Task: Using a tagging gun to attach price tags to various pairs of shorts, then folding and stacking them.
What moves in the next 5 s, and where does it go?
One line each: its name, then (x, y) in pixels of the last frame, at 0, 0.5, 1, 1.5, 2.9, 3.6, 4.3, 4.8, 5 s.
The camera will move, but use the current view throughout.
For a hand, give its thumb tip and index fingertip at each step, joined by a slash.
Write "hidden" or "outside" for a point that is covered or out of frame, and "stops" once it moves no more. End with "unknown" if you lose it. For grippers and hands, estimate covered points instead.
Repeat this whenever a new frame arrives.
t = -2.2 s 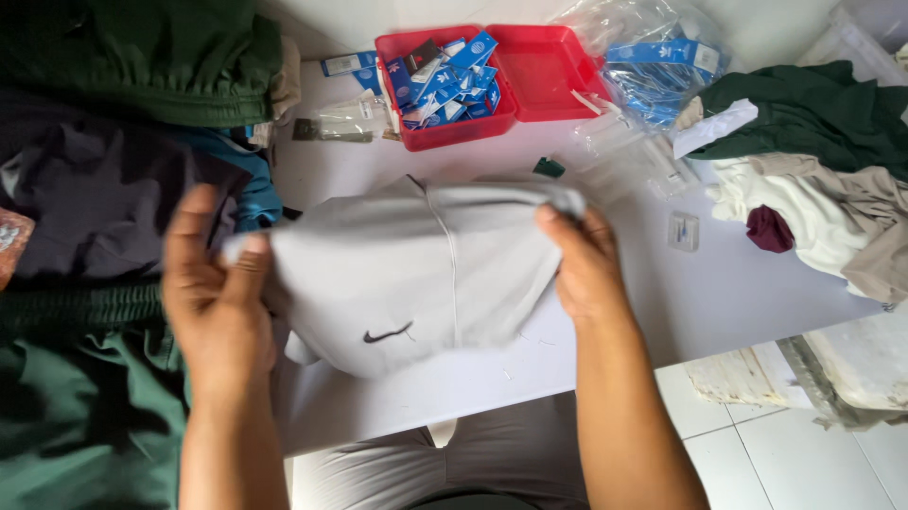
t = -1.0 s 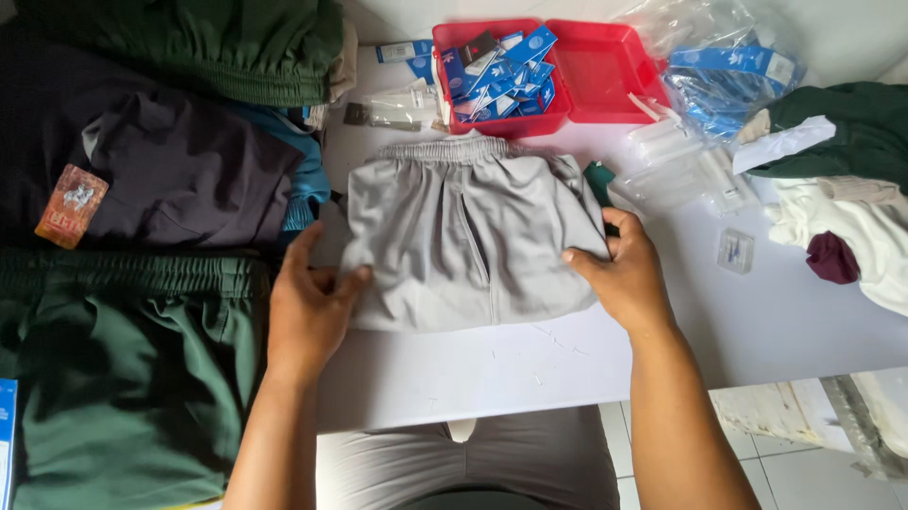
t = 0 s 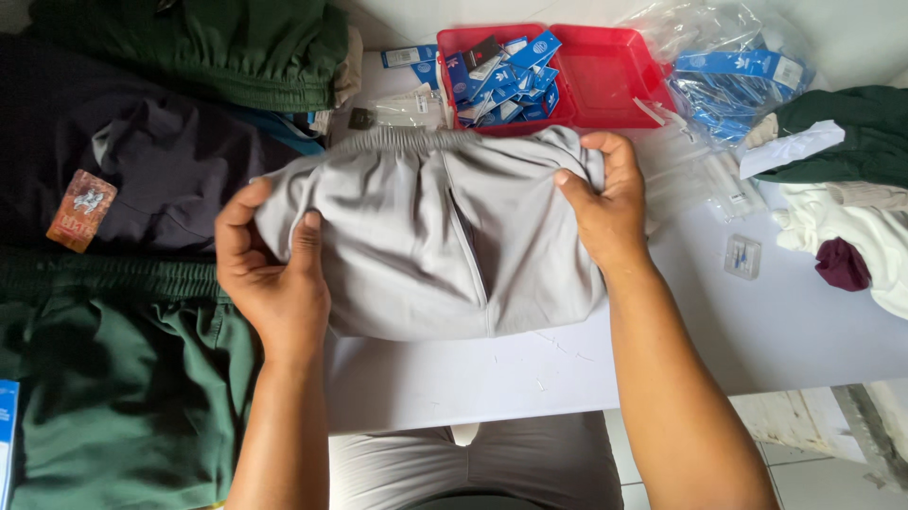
left hand: (322, 227)/(277, 200) (432, 241)/(426, 230) (449, 250)/(430, 252) (415, 248)/(404, 224) (443, 257)/(436, 252) (441, 249)/(437, 253) (435, 250)/(437, 250) (433, 256)/(435, 255) (429, 245)/(433, 245)
right hand: (563, 186)/(586, 152) (452, 258)/(447, 246) (447, 281)/(458, 251) (459, 261)/(452, 245) (440, 241)/(439, 240) (454, 257)/(463, 226) (478, 214)/(477, 199) (516, 116)/(523, 127) (507, 123)/(512, 128)

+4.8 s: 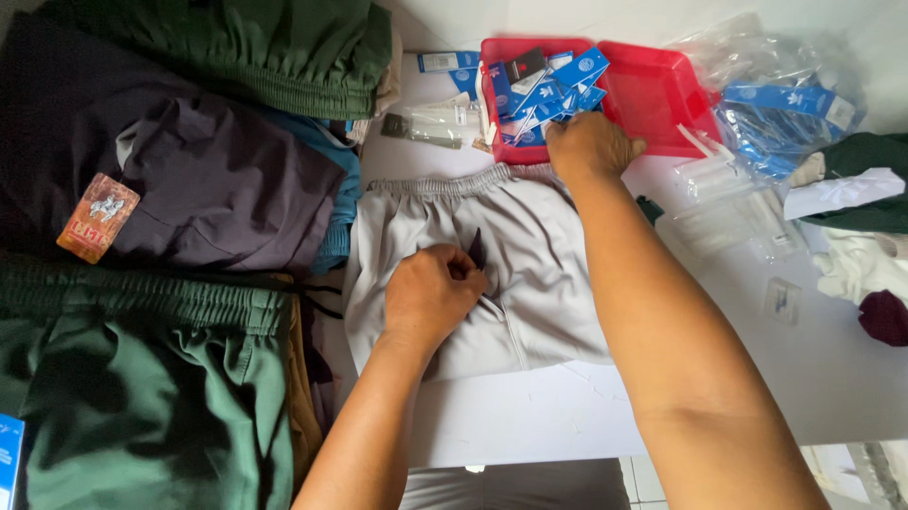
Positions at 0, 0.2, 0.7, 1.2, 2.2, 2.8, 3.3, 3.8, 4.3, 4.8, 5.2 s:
blue barcode price tag: hidden hidden (599, 100) (496, 228) (566, 202) (504, 245) (511, 278) (505, 268) (508, 254) (516, 251) (520, 246)
left hand: (474, 284)/(474, 282) (471, 273)/(473, 272) (469, 263)/(470, 273) (457, 259)/(466, 264) (456, 279)/(465, 262) (461, 270)/(463, 254) (459, 272)/(462, 250) (478, 276)/(459, 236) (478, 285)/(461, 226) (479, 281)/(462, 228) (488, 276)/(481, 258)
right hand: (561, 137)/(565, 147) (553, 144)/(555, 148) (625, 128)/(638, 104) (535, 256)/(526, 246) (594, 213)/(599, 212) (516, 267)/(510, 237) (526, 280)/(523, 293) (484, 298)/(492, 275) (486, 278)/(513, 289) (491, 273)/(511, 286) (491, 266)/(507, 280)

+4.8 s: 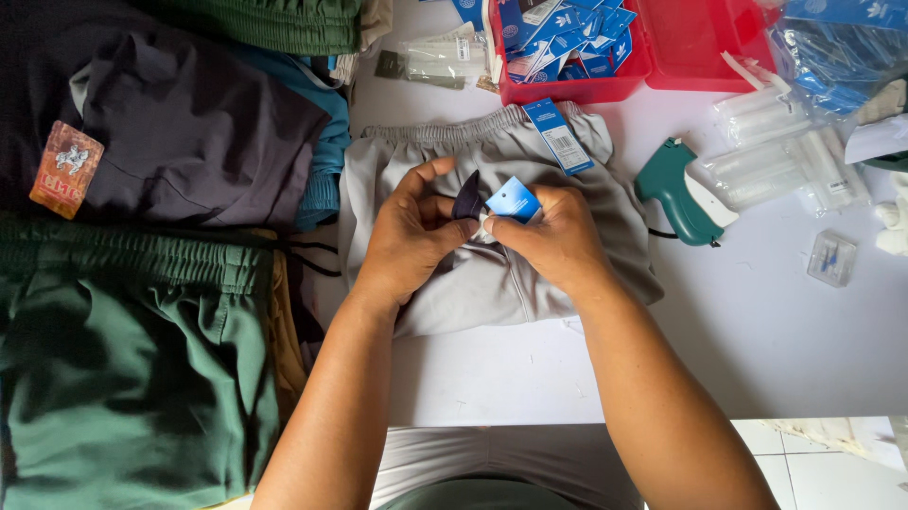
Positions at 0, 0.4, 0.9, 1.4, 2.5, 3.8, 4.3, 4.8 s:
teal tagging gun: (681, 191) (681, 191) (681, 191) (681, 191) (681, 191) (681, 191) (674, 184) (537, 270)
blue barcode price tag: (516, 203) (519, 197) (512, 205) (516, 200) (514, 196) (512, 234) (513, 232) (493, 220)
left hand: (476, 237)/(457, 178) (484, 231)/(476, 212) (469, 217)/(468, 217) (478, 224)/(483, 216) (475, 218)/(474, 223) (474, 226)/(477, 218) (471, 222)/(479, 216) (470, 221)/(477, 207)
right hand: (488, 228)/(510, 242) (487, 220)/(504, 236) (487, 231)/(507, 239) (490, 228)/(506, 238) (488, 216)/(503, 220) (560, 197)/(574, 181) (672, 220)/(697, 177) (565, 286)/(540, 235)

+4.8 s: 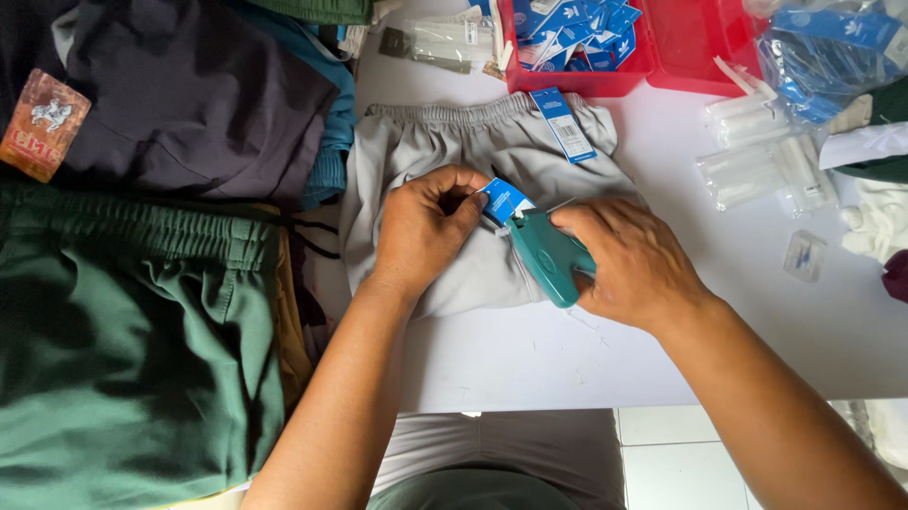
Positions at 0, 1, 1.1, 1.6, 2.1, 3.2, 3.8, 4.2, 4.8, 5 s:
teal tagging gun: (550, 255) (534, 244) (534, 244) (529, 242) (524, 243) (534, 257) (537, 269) (544, 257) (538, 249) (535, 251)
blue barcode price tag: (506, 204) (492, 195) (493, 195) (499, 192) (500, 190) (515, 202) (510, 219) (512, 204) (517, 180) (517, 177)
left hand: (482, 205)/(490, 190) (484, 214)/(486, 193) (484, 215)/(482, 192) (488, 200)/(481, 178) (492, 197)/(500, 194) (508, 195)/(518, 186) (520, 232)/(523, 217) (515, 219)/(522, 205) (506, 202)/(505, 195) (509, 204)/(508, 200)
right hand: (572, 273)/(552, 221) (565, 264)/(540, 225) (563, 262)/(539, 223) (566, 263)/(541, 217) (566, 263)/(542, 220) (543, 260)/(544, 231) (538, 262)/(536, 238) (530, 262)/(541, 231) (532, 250)/(541, 223) (531, 253)/(544, 226)

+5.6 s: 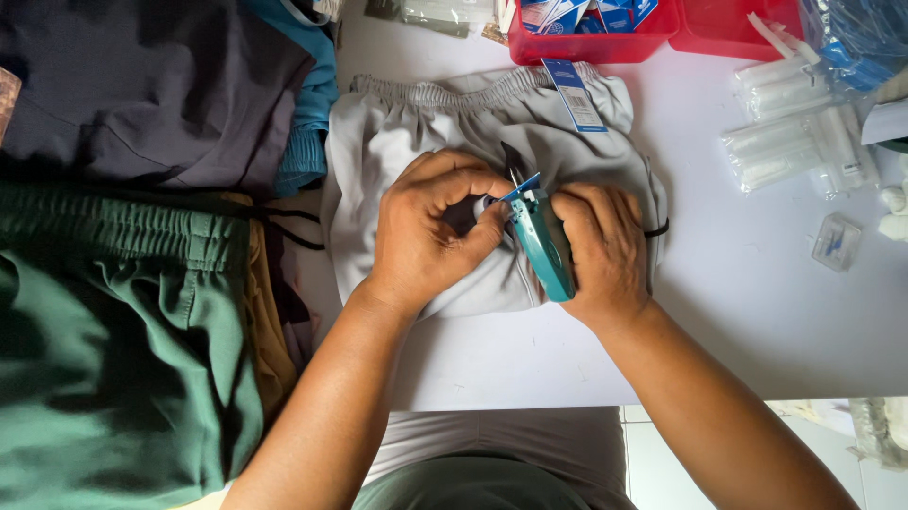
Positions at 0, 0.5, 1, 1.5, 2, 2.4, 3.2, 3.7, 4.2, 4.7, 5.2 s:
light grey shorts: (491, 191) (487, 193) (489, 194) (489, 194) (499, 204) (499, 204) (495, 204) (510, 225) (497, 224) (302, 334) (18, 360)
teal tagging gun: (542, 245) (547, 248) (542, 240) (689, 183) (704, 163) (706, 181) stops
blue barcode price tag: (521, 188) (511, 193) (508, 184) (525, 215) (598, 302) (598, 302) (598, 302) (610, 320) (584, 368) outside outside
left hand: (509, 213)/(512, 197) (510, 211)/(513, 202) (502, 209)/(503, 197) (481, 196)/(483, 191) (475, 259)/(432, 167) (501, 274)/(450, 188) (399, 238)/(339, 204) (438, 232)/(411, 219) (425, 235)/(394, 177) (167, 351)/(100, 256) outside
right hand: (545, 230)/(549, 214) (547, 235)/(554, 229) (543, 231)/(548, 219) (677, 204)/(691, 193) (701, 205)/(744, 155) (506, 233)/(525, 158) (589, 198)/(645, 164) (588, 216)/(606, 203) (577, 213)/(586, 157) (452, 287)/(483, 235) (195, 395)/(225, 296)

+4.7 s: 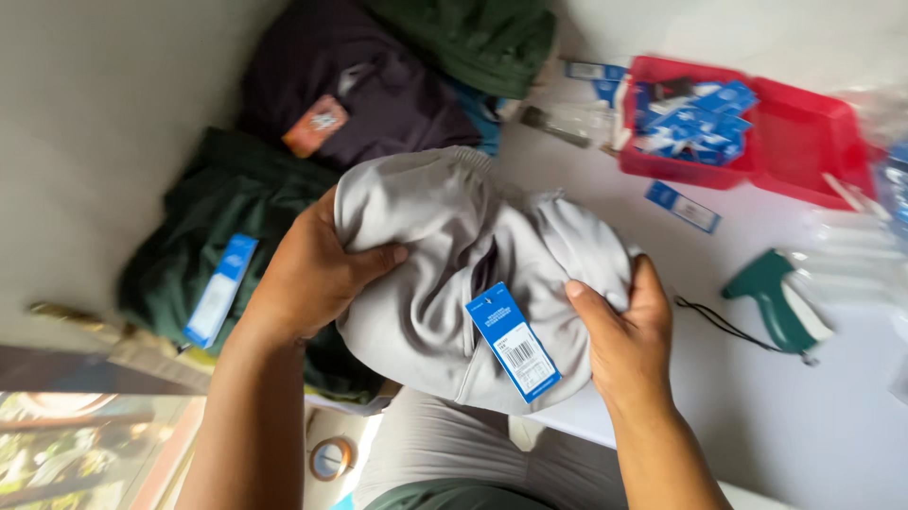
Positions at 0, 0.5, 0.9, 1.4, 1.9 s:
light grey shorts: (475, 280) (312, 252) (302, 263) (302, 258) (282, 263)
blue barcode price tag: (514, 343) (291, 299) (273, 309) (271, 302) (271, 302)
left hand: (418, 256)/(398, 202) (202, 229)/(155, 169) (199, 230)/(144, 150) (295, 230)/(266, 161) (248, 216)/(220, 157)
right hand: (570, 286)/(599, 258) (392, 304)/(418, 258) (375, 311)/(423, 268) (279, 292)/(301, 197) (285, 264)/(310, 185)

